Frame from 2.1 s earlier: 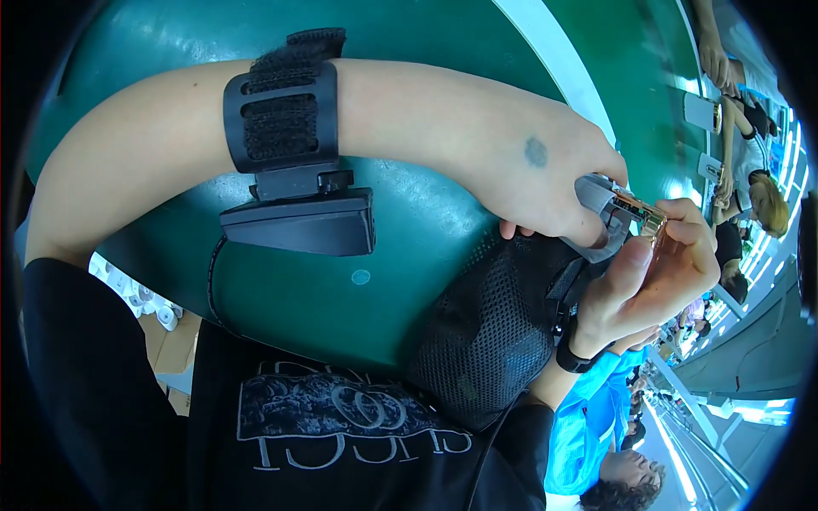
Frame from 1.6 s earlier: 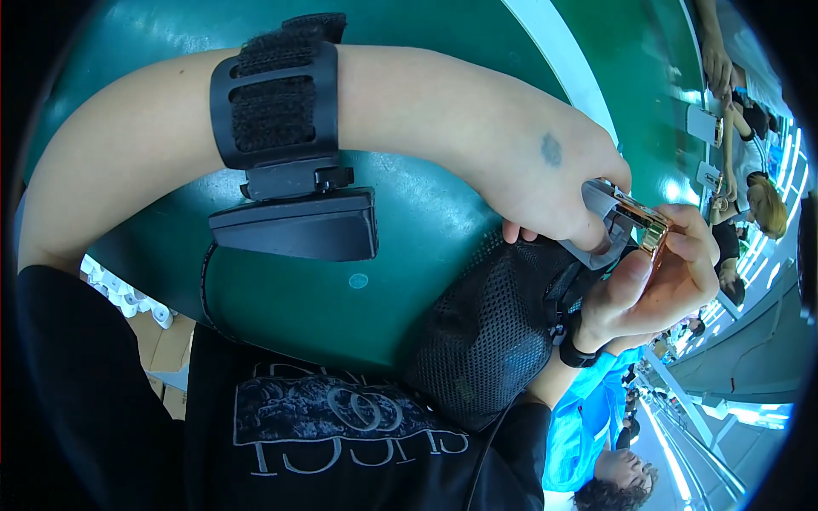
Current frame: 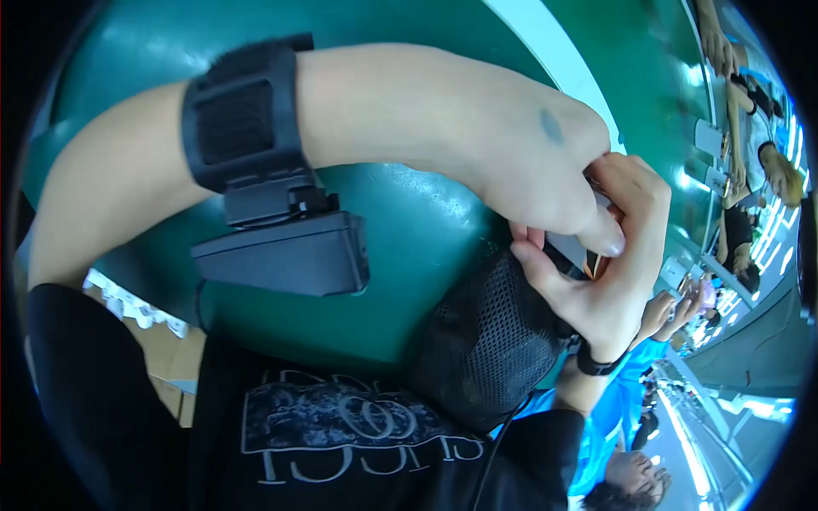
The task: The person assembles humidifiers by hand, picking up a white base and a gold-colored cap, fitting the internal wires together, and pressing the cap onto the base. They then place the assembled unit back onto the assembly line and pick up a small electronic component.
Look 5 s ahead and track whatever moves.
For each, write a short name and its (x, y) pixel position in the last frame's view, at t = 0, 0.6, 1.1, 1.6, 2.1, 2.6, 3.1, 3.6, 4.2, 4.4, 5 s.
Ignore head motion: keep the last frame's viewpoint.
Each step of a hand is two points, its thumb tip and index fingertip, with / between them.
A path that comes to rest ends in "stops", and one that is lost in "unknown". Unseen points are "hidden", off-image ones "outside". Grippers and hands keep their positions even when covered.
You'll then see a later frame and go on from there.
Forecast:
white humidifier with gold cap: (582, 245) (672, 167) (711, 229) (711, 229) (711, 229) (711, 229) (711, 229) (711, 229) (711, 229) (711, 229) hidden
white humidifier with gold cap: hidden hidden hidden (625, 202) (611, 236) (597, 222) (641, 254) (638, 230) (616, 232) (611, 230) (591, 242)
right hand: (527, 242)/(600, 172) (666, 153)/(697, 153) (676, 178)/(733, 165) (620, 145)/(688, 98) (627, 198)/(666, 152) (619, 192)/(639, 177) (655, 230)/(646, 157) (683, 207)/(661, 148) (583, 227)/(635, 153) (574, 230)/(633, 165) (593, 286)/(653, 198)

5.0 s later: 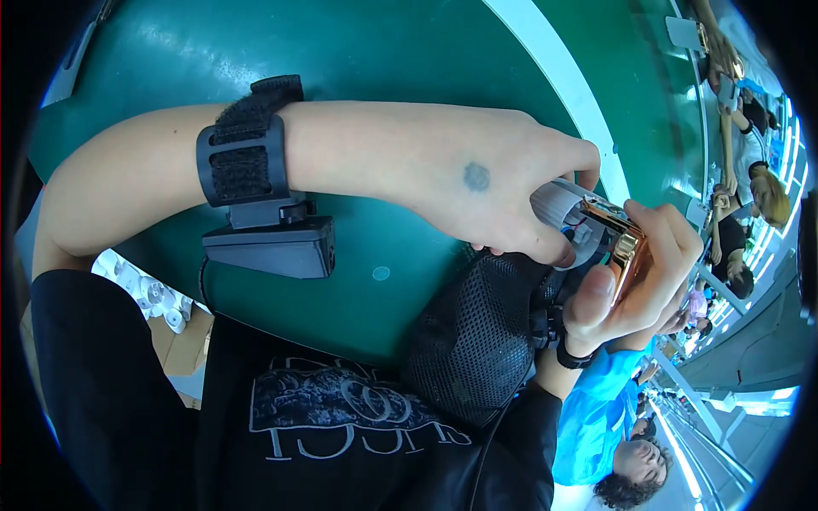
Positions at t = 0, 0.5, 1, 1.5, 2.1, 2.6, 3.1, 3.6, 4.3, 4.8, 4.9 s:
white humidifier with gold cap: (585, 230) (583, 233) (595, 204) (690, 152) (720, 199) stops
white humidifier with gold cap: hidden hidden hidden hidden hidden (566, 133) (612, 133) (614, 150) (634, 158) (627, 160) (627, 158)
left hand: (554, 259)/(559, 200) (561, 253)/(564, 201) (592, 216)/(549, 212) (611, 16)/outside unknown
right hand: (587, 269)/(639, 202) (562, 255)/(617, 199) (544, 218)/(599, 163) (663, 142)/(701, 127) (660, 162)/(716, 133) (633, 179)/(669, 142) (666, 155)/(687, 128) (647, 153)/(678, 156) (683, 210)/(673, 127) (642, 170)/(661, 135) (634, 167)/(663, 133)

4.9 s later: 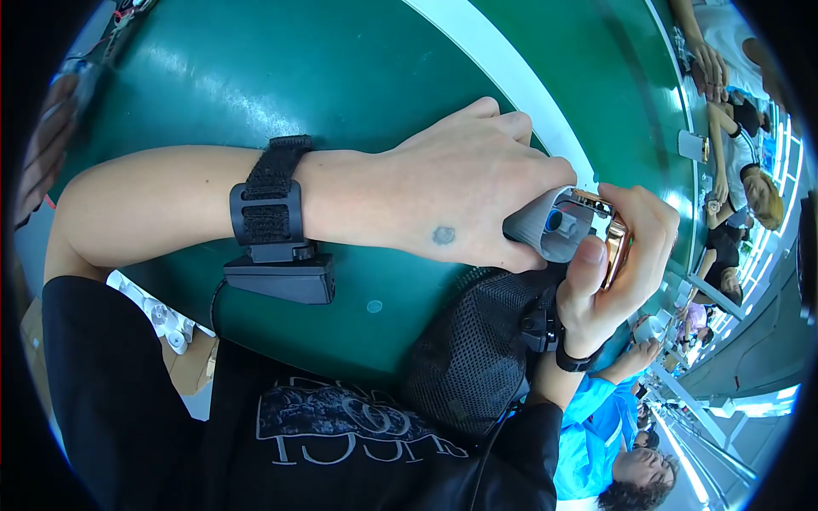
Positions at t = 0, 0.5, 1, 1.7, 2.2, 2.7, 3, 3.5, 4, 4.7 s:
white humidifier with gold cap: (562, 226) (562, 228) (547, 224) (536, 194) (529, 206) (528, 205) (563, 202) (556, 206) stops
left hand: (525, 254)/(549, 193) (521, 257)/(536, 199) (515, 253)/(531, 191) (527, 226)/(522, 175) (578, 201)/(545, 204) (488, 248)/(530, 162) (510, 230)/(564, 157) (507, 226)/(552, 165) stops
right hand: (571, 233)/(611, 190) (555, 220)/(601, 186) (497, 238)/(576, 173) (508, 199)/(555, 126) (491, 204)/(552, 112) (490, 243)/(542, 150) (543, 237)/(606, 161) (528, 244)/(598, 165) (527, 214)/(593, 156) (514, 223)/(583, 154)

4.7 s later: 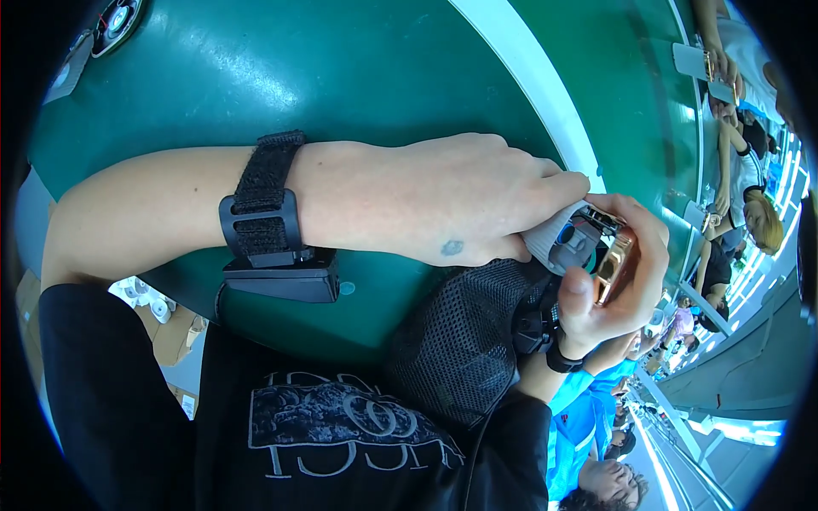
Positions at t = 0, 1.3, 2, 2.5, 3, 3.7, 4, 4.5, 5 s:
white humidifier with gold cap: (578, 243) (582, 239) (572, 230) (562, 197) (646, 160) (679, 196) hidden hidden hidden
white humidifier with gold cap: hidden hidden hidden hidden outside (610, 85) (623, 100) (630, 94) (619, 96)
left hand: (519, 249)/(578, 194) (519, 245)/(569, 190) (533, 242)/(564, 185) (574, 231)/(558, 191) outside (565, 102)/(601, 49) (560, 119)/(615, 74) (563, 115)/(626, 83) (567, 131)/(623, 95)
right hand: (540, 261)/(613, 198) (565, 252)/(635, 202) (508, 241)/(592, 166) (512, 203)/(574, 124) (615, 145)/(658, 136) (617, 144)/(660, 107) (634, 170)/(652, 126) (637, 183)/(624, 101) (631, 173)/(637, 118)

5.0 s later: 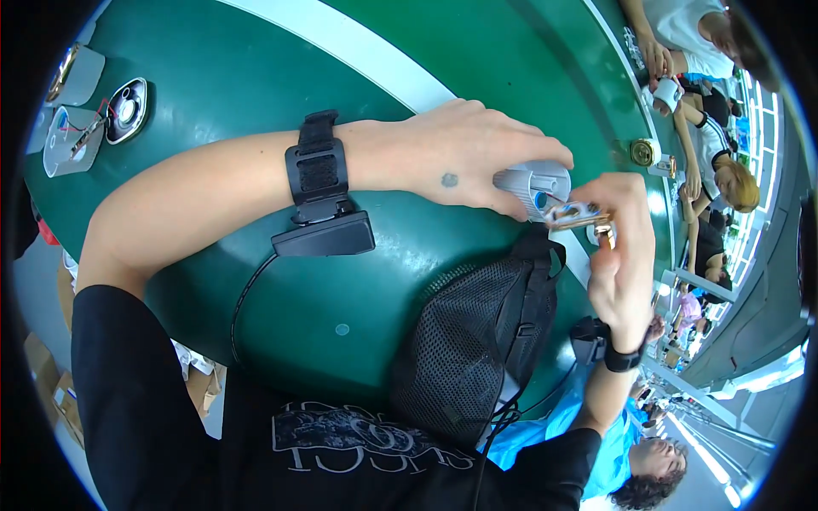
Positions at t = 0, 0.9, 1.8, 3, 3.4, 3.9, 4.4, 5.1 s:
white humidifier with gold cap: (543, 194) (554, 176) (561, 202) (560, 205) (544, 206) (501, 145) (564, 133) (591, 147)
white humidifier with gold cap: outside outside outside outside outside outside outside (495, 137)
left hand: (519, 206)/(565, 161) (548, 191)/(548, 165) (552, 251)/(535, 204) (546, 241)/(530, 198) (550, 226)/(535, 206) (515, 138)/(504, 122) outside (457, 170)/(505, 110)
right hand: (570, 239)/(575, 185) (588, 178)/(576, 142) (566, 220)/(589, 172) (547, 221)/(581, 176) (501, 223)/(549, 161) (490, 160)/(515, 100) (565, 132)/(603, 99) (566, 166)/(571, 130)

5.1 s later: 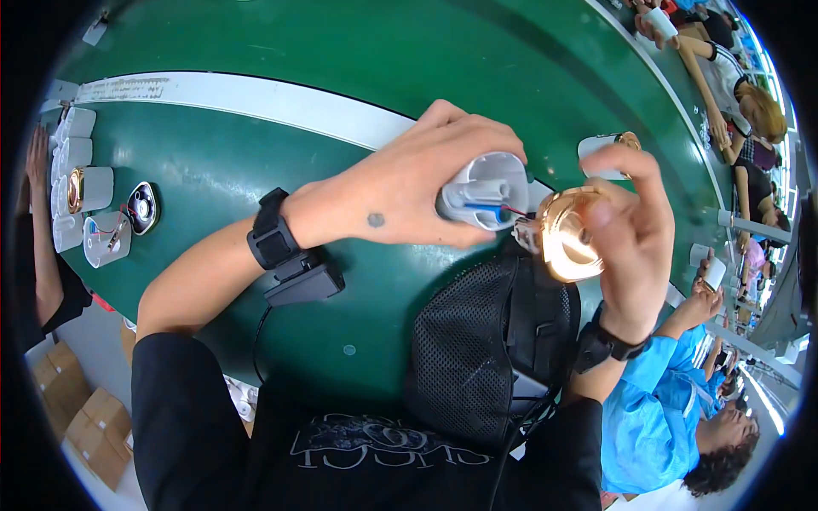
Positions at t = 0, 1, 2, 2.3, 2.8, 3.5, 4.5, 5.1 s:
white humidifier with gold cap: (501, 199) (510, 235) (512, 245) (508, 245) (498, 244) (492, 210) (603, 156) (603, 156)
white humidifier with gold cap: outside outside outside outside outside outside (463, 164) (478, 189)
left hand: (477, 229)/(512, 153) (509, 246)/(510, 221) (504, 286)/(512, 213) (503, 288)/(509, 219) (492, 276)/(503, 224) (504, 188)/(506, 160) (467, 210)/(464, 128) (462, 222)/(494, 148)
right hand: (578, 221)/(580, 173) (529, 234)/(520, 177) (498, 278)/(539, 201) (479, 281)/(523, 213) (471, 274)/(507, 193) (504, 202)/(508, 139) (514, 187)/(516, 152) (527, 173)/(538, 141)

